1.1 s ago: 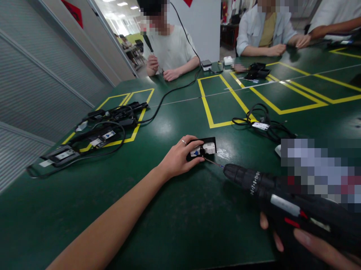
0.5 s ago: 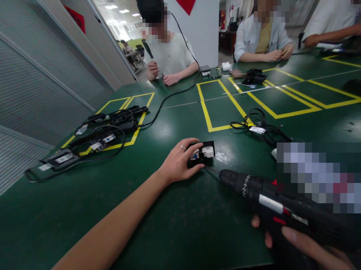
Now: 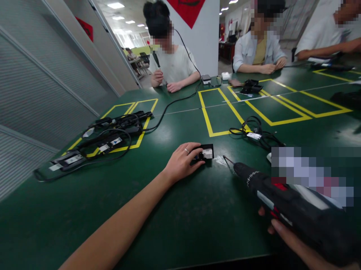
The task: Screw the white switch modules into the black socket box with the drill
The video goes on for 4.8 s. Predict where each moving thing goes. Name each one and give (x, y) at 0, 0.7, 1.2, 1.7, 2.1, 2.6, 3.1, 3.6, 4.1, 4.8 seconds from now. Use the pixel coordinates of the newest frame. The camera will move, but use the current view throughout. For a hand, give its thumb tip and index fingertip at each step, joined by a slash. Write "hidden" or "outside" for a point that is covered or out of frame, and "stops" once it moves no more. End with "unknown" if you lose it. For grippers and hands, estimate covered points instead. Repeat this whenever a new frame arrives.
black cordless drill: hidden (222, 187) (226, 193) (230, 190) stops
black socket box: (204, 151) (203, 152) (200, 151) (200, 151) (200, 151) (200, 149) (195, 159) (195, 159) (132, 186) (129, 196)
white switch module: (206, 154) (205, 154) (201, 155) (201, 155) (201, 155) (201, 153) (199, 155) (205, 138) (208, 136) (192, 170)
small black plastic clip: hidden hidden (168, 157) (146, 164) (153, 163) stops
left hand: (203, 162)/(204, 151) (202, 163)/(203, 152) (171, 164)/(172, 152) (143, 169)/(154, 161) (153, 164)/(159, 148) (195, 157)/(198, 149) (201, 167)/(198, 154) (198, 169)/(196, 151) (143, 188)/(130, 176) (189, 181)/(187, 165)

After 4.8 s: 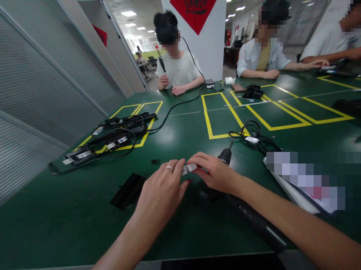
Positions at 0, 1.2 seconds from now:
white switch module: (189, 169) (125, 178)
left hand: (186, 178)/(185, 164) (126, 180)/(121, 185)

